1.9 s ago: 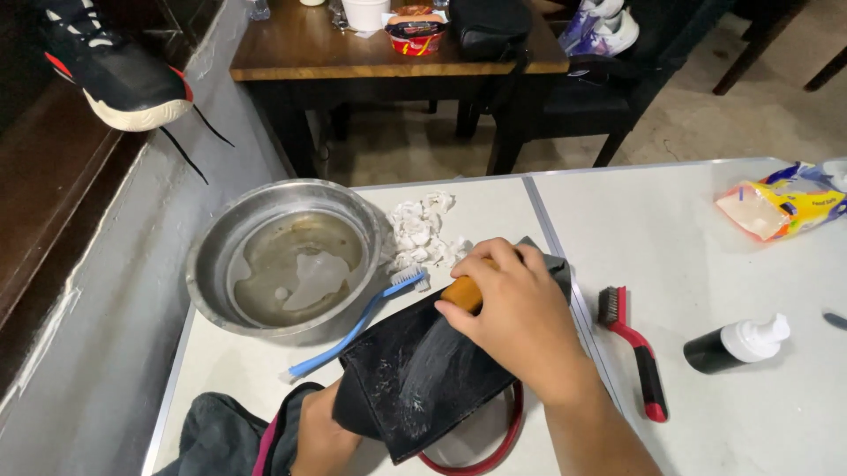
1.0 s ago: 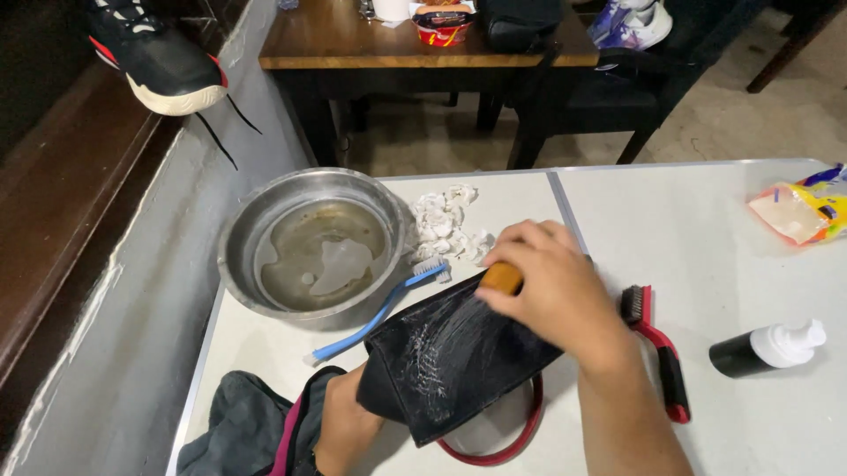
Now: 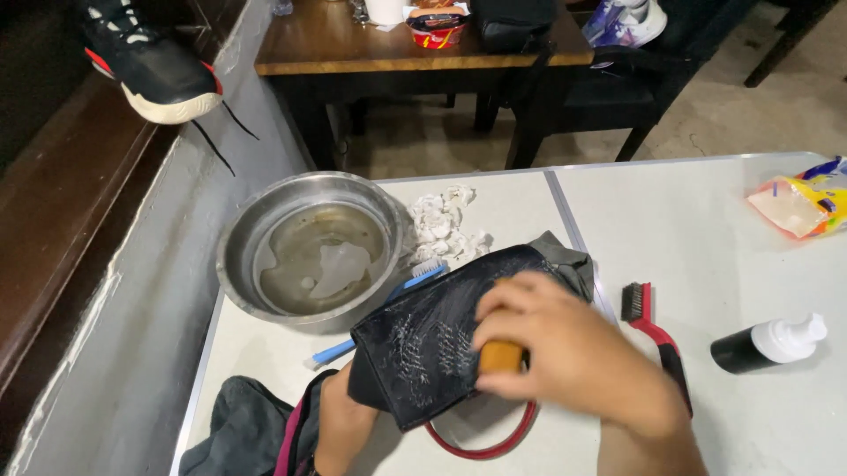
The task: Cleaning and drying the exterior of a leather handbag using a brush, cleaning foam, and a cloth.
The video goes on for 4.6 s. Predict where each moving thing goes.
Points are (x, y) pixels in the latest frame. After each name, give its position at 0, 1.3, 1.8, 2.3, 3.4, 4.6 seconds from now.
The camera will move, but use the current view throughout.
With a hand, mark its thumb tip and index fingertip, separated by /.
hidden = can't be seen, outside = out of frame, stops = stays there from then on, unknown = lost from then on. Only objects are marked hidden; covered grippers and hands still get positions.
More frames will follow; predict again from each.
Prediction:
wooden scrub brush: (502, 346) (564, 295) (502, 340) (499, 287) (515, 282) (408, 382)
black handbag with red handles: (457, 337) (454, 330) (454, 332) (461, 346) (460, 342) (477, 338)
left hand: (384, 375)/(374, 386) (386, 377)/(380, 384) (387, 378)/(384, 384) (391, 383)/(383, 397) (386, 384)/(377, 396) (408, 397)/(404, 379)
right hand: (484, 376)/(484, 347) (538, 318)/(549, 297) (482, 372)/(488, 338) (467, 316)/(477, 284) (485, 313)/(496, 280) (385, 424)/(389, 405)

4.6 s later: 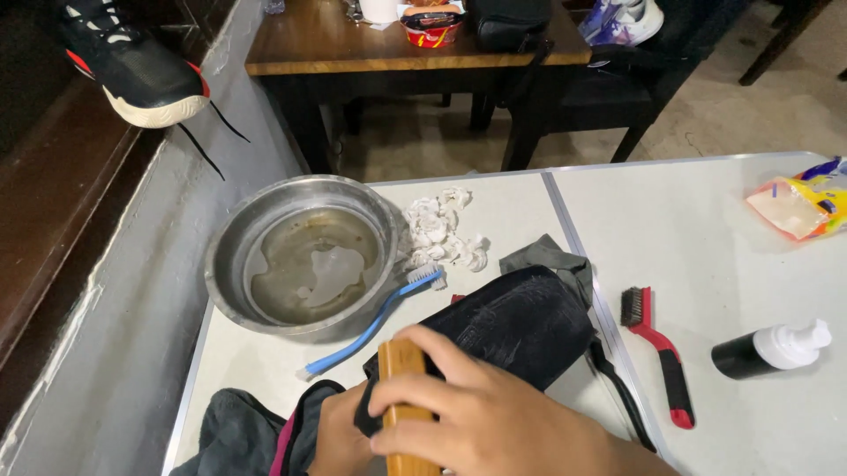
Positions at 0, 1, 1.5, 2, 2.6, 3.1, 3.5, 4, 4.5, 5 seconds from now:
wooden scrub brush: (406, 410) (435, 421) (465, 418) (468, 374) (471, 293) (460, 305) (468, 306) (485, 305) (494, 303) (493, 296)
black handbag with red handles: (476, 350) (472, 345) (471, 349) (470, 356) (470, 370) (468, 374) (472, 381) (472, 383) (474, 387) (466, 380)
left hand: (407, 413)/(402, 394) (389, 410)/(382, 418) (384, 398)/(371, 415) (382, 396)/(371, 414) (384, 407)/(368, 427) (378, 401)/(363, 424) (379, 400)/(366, 421) (384, 407)/(369, 429) stops
right hand: (382, 457)/(386, 435) (419, 475)/outside (467, 472)/(448, 451) (452, 438)/(448, 400) (448, 355)/(450, 322) (436, 363)/(444, 336) (442, 365)/(452, 338) (458, 358)/(467, 330) (465, 345)/(475, 320) (464, 340)/(473, 316)

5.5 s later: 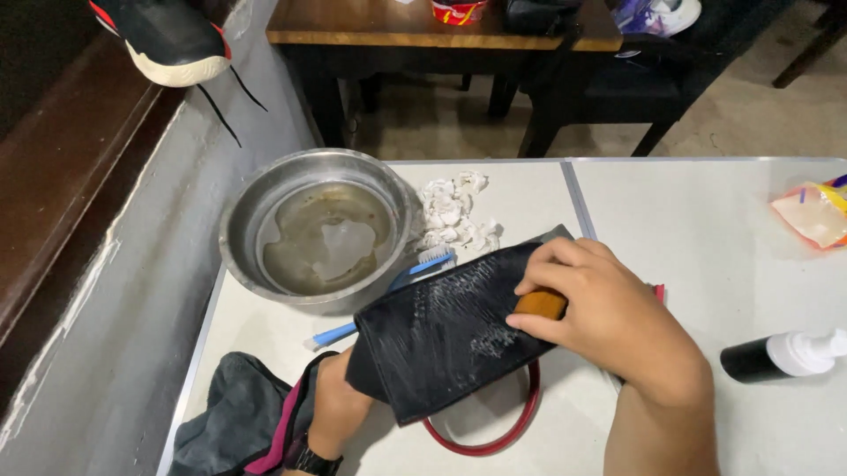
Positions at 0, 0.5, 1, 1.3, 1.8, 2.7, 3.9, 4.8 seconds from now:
wooden scrub brush: (543, 301) (571, 321) (565, 290) (558, 305) (559, 305) (429, 348) (464, 320) (429, 330)
black handbag with red handles: (463, 328) (456, 323) (457, 330) (441, 307) (454, 326) (486, 333) (478, 332) (479, 332)
left hand: (379, 367)/(361, 385) (382, 367)/(371, 384) (381, 366)/(372, 379) (378, 365)/(374, 379) (379, 376)/(381, 391) (387, 383)/(402, 400) (386, 366)/(374, 382) (392, 371)/(374, 382)
right hand: (507, 322)/(517, 300) (539, 346)/(548, 326) (533, 307)/(547, 287) (515, 342)/(529, 315) (515, 335)/(529, 309) (387, 400)/(407, 383) (426, 373)/(437, 337) (388, 397)/(423, 320)

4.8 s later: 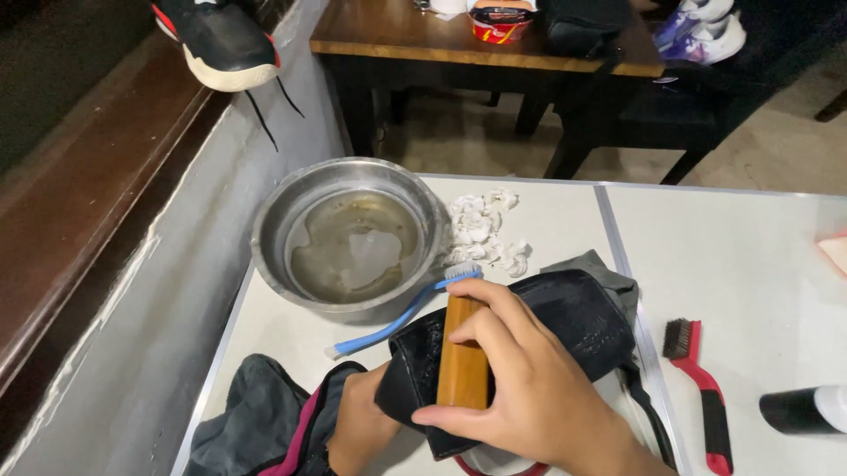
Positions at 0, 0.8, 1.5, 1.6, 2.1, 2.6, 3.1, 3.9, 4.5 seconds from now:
left hand: (415, 389)/(396, 399) (406, 388)/(394, 396) (421, 396)/(411, 389) (422, 394)/(413, 386) (419, 393)/(411, 377) (417, 393)/(408, 384) (413, 392)/(404, 387) (408, 393)/(398, 394) (405, 392)/(395, 399)
right hand: (418, 420)/(459, 342) (446, 420)/(425, 341) (441, 415)/(433, 325) (441, 415)/(431, 326) (443, 419)/(433, 329) (441, 421)/(433, 328) (440, 420)/(433, 328) (440, 429)/(428, 327) (444, 422)/(428, 322)

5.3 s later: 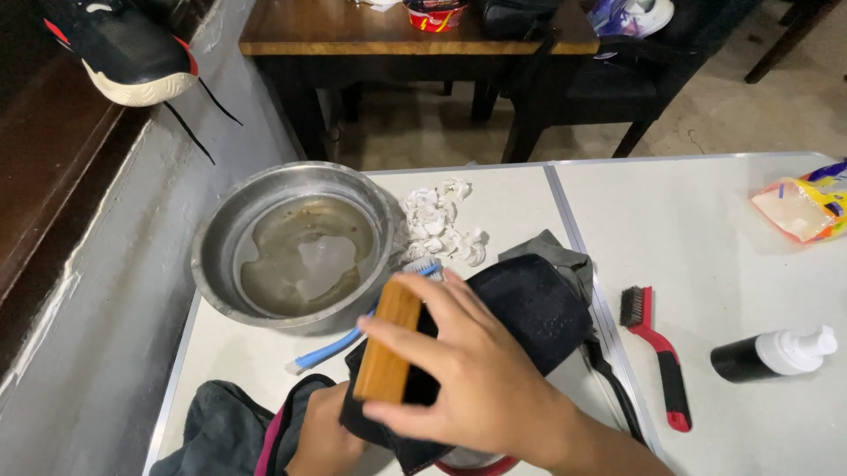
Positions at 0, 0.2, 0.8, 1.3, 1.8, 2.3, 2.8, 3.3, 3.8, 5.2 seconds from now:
wooden scrub brush: (389, 340) (376, 403) (426, 310) (408, 397) (407, 420) (405, 424) (426, 406) (446, 356) (464, 320) (544, 291)
black handbag with red handles: (466, 354) (471, 350) (464, 352) (462, 343) (460, 340) (461, 337) (459, 343) (452, 348) stops
right hand: (369, 413)/(358, 328) (370, 458)/(340, 375) (401, 383)/(389, 312) (397, 453)/(372, 403) outside/(378, 385) (410, 456)/(373, 414) (416, 461)/(388, 398) (429, 435)/(407, 360) (440, 389)/(436, 324) (518, 348)/(514, 286)

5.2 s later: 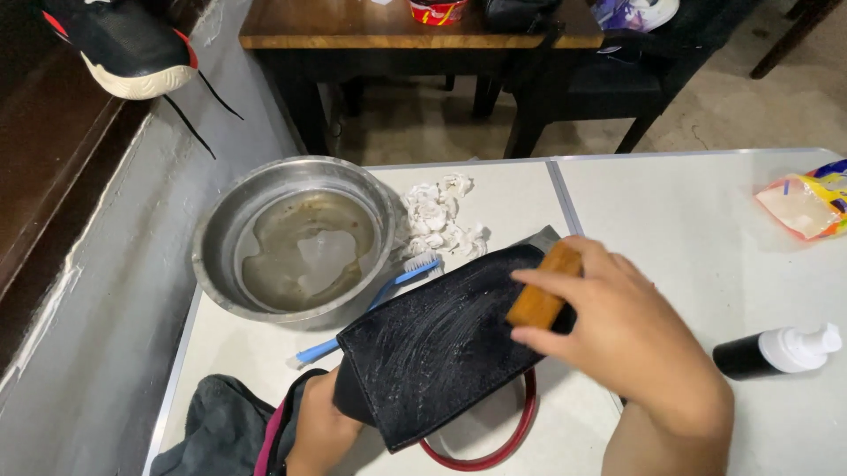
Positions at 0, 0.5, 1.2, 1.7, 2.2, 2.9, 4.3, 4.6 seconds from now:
wooden scrub brush: (544, 287) (562, 273) (509, 274) (536, 277) (543, 281) (540, 333) (547, 234) (566, 284)
right hand: (518, 344)/(514, 282) (534, 329)/(530, 270) (489, 334)/(479, 272) (507, 345)/(504, 277) (513, 342)/(511, 283) (523, 389)/(511, 335) (514, 259)/(526, 222) (537, 320)/(540, 276)

